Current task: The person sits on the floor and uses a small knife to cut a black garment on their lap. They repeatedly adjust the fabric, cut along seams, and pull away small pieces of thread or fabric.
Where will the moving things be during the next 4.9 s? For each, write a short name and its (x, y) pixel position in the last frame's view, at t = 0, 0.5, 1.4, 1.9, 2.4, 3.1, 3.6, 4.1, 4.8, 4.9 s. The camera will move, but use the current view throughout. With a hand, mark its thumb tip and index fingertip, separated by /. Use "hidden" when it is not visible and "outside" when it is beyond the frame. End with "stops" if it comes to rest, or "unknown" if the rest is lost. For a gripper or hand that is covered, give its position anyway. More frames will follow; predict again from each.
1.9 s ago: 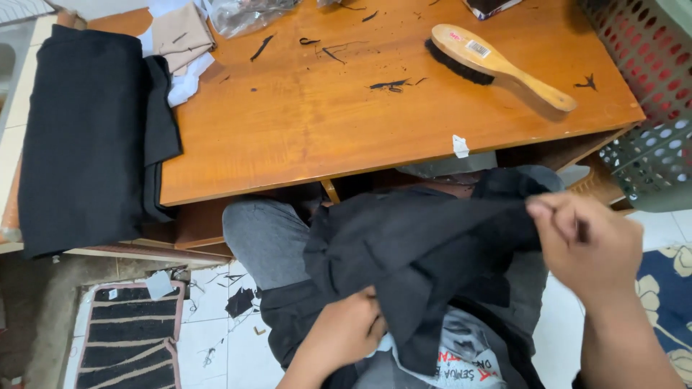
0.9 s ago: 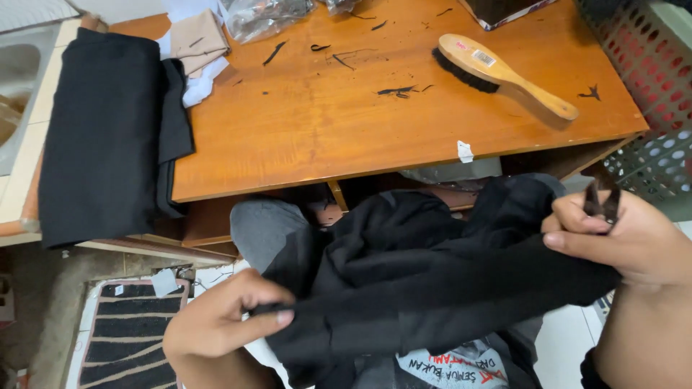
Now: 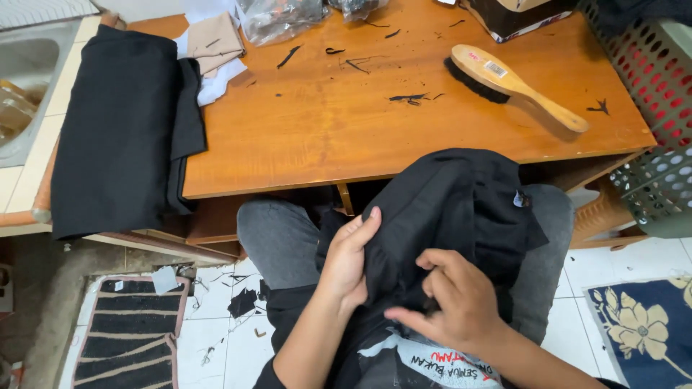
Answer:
small thread snips: (536, 244) (500, 324) (469, 344) (509, 300) (443, 291) (441, 289) (439, 289) (442, 293) (478, 293) (482, 297)
left hand: (380, 210)/(396, 212) (371, 231)/(384, 245) (412, 274)/(413, 256) (409, 273)/(408, 253) (410, 273)/(412, 249) (411, 275)/(413, 253) (412, 275)/(414, 252) (412, 275)/(413, 253) (406, 272)/(408, 245) (407, 283)/(401, 240)
right hand: (391, 311)/(437, 294) (474, 281)/(498, 317) (425, 296)/(460, 320) (467, 303)/(503, 307) (439, 301)/(449, 281) (440, 293)/(448, 279) (436, 296)/(447, 282) (441, 296)/(448, 286) (436, 303)/(475, 279) (445, 286)/(479, 287)

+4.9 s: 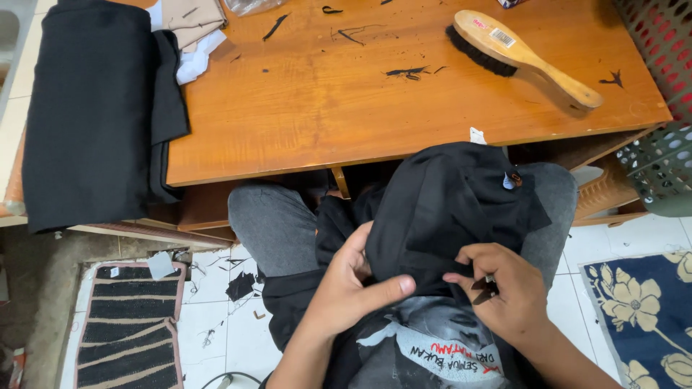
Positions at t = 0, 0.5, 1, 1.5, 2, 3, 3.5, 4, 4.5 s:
black garment: (438, 225) (433, 228) (435, 231) (431, 229) (434, 231) (423, 224) (417, 224) stops
small thread snips: (484, 286) (510, 244) (496, 344) (594, 321) (483, 334) (455, 320) (479, 270) (527, 252) (529, 256)
left hand: (407, 277)/(400, 230) (404, 303)/(403, 288) (406, 305)/(409, 308) (384, 284)/(400, 289) (393, 289)/(394, 309) (314, 250)/(337, 227) (294, 236)/(331, 218) (317, 251)/(337, 251) (349, 287)/(345, 285)
right hand: (446, 274)/(482, 277) (478, 236)/(495, 230) (431, 312)/(436, 290) (561, 325)/(539, 314) (422, 317)/(429, 298) (445, 315)/(431, 295) (459, 233)/(459, 228) (512, 223)/(499, 224) (507, 225)/(507, 216)

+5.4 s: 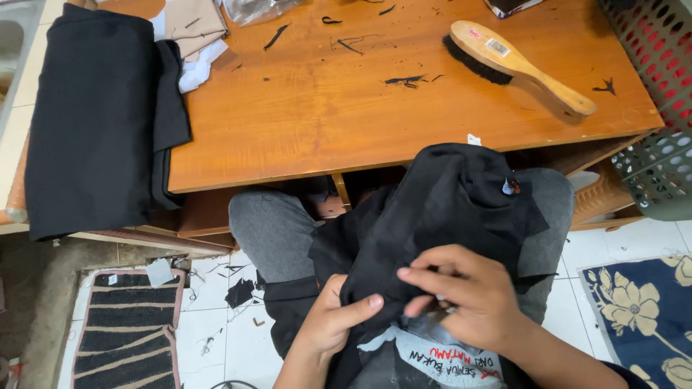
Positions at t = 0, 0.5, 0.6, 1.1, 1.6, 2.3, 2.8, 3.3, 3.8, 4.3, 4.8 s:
black garment: (427, 229) (427, 229) (427, 229) (427, 229) (428, 232) (409, 219) (399, 235) (429, 224) (412, 229) (434, 244) (425, 251)
small thread snips: (441, 308) (427, 316) (440, 308) (430, 315) (456, 303) hidden hidden hidden hidden hidden hidden
left hand: (383, 302)/(368, 308) (376, 288)/(399, 294) (376, 287)/(399, 295) (361, 275)/(401, 270) (354, 274)/(405, 263) (329, 244)/(317, 247) (271, 226)/(247, 217) (272, 171)/(280, 178) (274, 173)/(279, 168) (205, 235)/(215, 232) (266, 263)/(260, 235)
right hand: (424, 281)/(409, 279) (402, 297)/(406, 285) (414, 284)/(412, 284) (418, 296)/(411, 293) (427, 286)/(421, 282) (432, 230)/(452, 243) (452, 274)/(450, 277) (644, 92)/(616, 92) (441, 304)/(458, 303) unknown

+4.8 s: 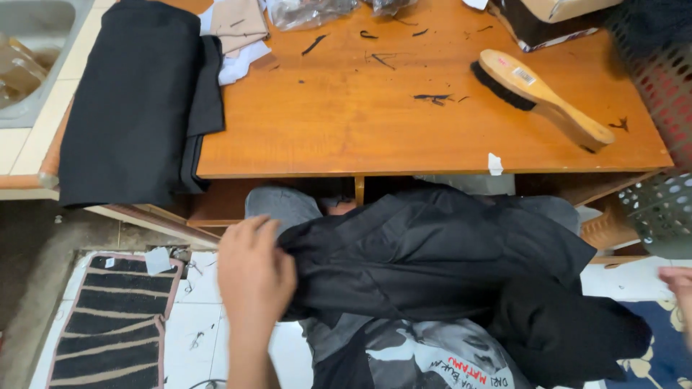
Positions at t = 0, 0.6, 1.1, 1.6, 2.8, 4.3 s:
black garment: (443, 259) (450, 250) (460, 255) (459, 254) (452, 257) (457, 253)
small thread snips: hidden (431, 309) (496, 306) (497, 339) (472, 322) (460, 314)
left hand: (288, 255)/(285, 228) (375, 276)/(380, 278) (420, 303)/(426, 288) (423, 304)/(414, 320) (429, 294)/(426, 307) (428, 292)/(398, 317)
right hand: (620, 252)/(614, 248) (392, 316)/(418, 305) (448, 309)/(482, 331) (445, 311)/(488, 333) (437, 329)/(441, 305) (455, 319)/(455, 297)

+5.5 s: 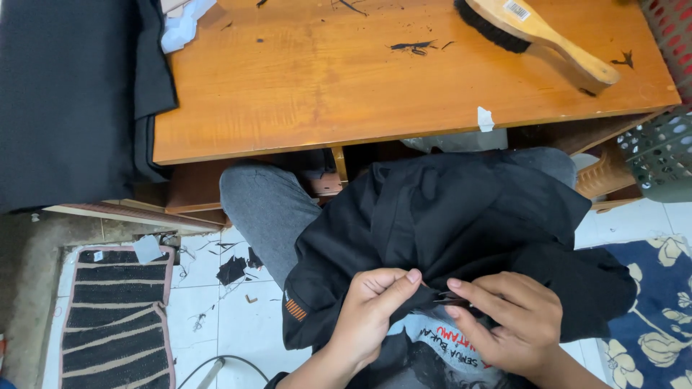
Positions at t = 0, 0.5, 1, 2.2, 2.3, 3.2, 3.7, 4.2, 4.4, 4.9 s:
small thread snips: (452, 298) (446, 294) (461, 309) (444, 294) (444, 295) (447, 340) (485, 322) (452, 302) (452, 295) (448, 295)
left hand: (421, 275)/(409, 302) (422, 277)/(419, 303) (423, 276)/(432, 291) (424, 278)/(432, 287) (424, 277)/(432, 287) (431, 280)/(432, 300) (424, 271)/(410, 302) (424, 271)/(404, 304) (424, 271)/(397, 305) (428, 274)/(404, 310)
right hand: (448, 304)/(452, 284) (446, 301)/(446, 281) (460, 316)/(460, 294) (449, 300)/(448, 284) (449, 299)/(447, 284) (450, 316)/(437, 300) (484, 342)/(460, 297) (460, 307)/(455, 286) (460, 303)/(455, 282) (455, 300)/(454, 284)

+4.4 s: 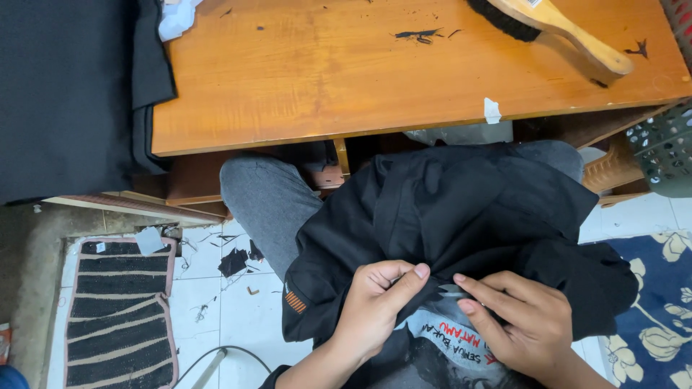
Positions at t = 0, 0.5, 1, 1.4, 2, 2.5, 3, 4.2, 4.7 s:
small thread snips: (455, 292) (451, 292) (452, 291) (450, 291) (451, 291) (451, 292) (449, 290) (484, 264) (479, 273)
left hand: (427, 266)/(399, 301) (430, 270)/(406, 307) (430, 269)/(410, 306) (431, 269)/(421, 301) (432, 269)/(413, 305) (431, 268)/(405, 305) (431, 269)/(428, 297) (419, 283)/(422, 256) (425, 278)/(429, 268)
right hand: (463, 299)/(458, 278) (458, 297)/(457, 280) (458, 294)/(458, 279) (458, 295)/(458, 281) (458, 295)/(458, 281) (457, 298)/(458, 280) (457, 296)/(456, 280) (460, 262)/(458, 278) (452, 269)/(448, 271)

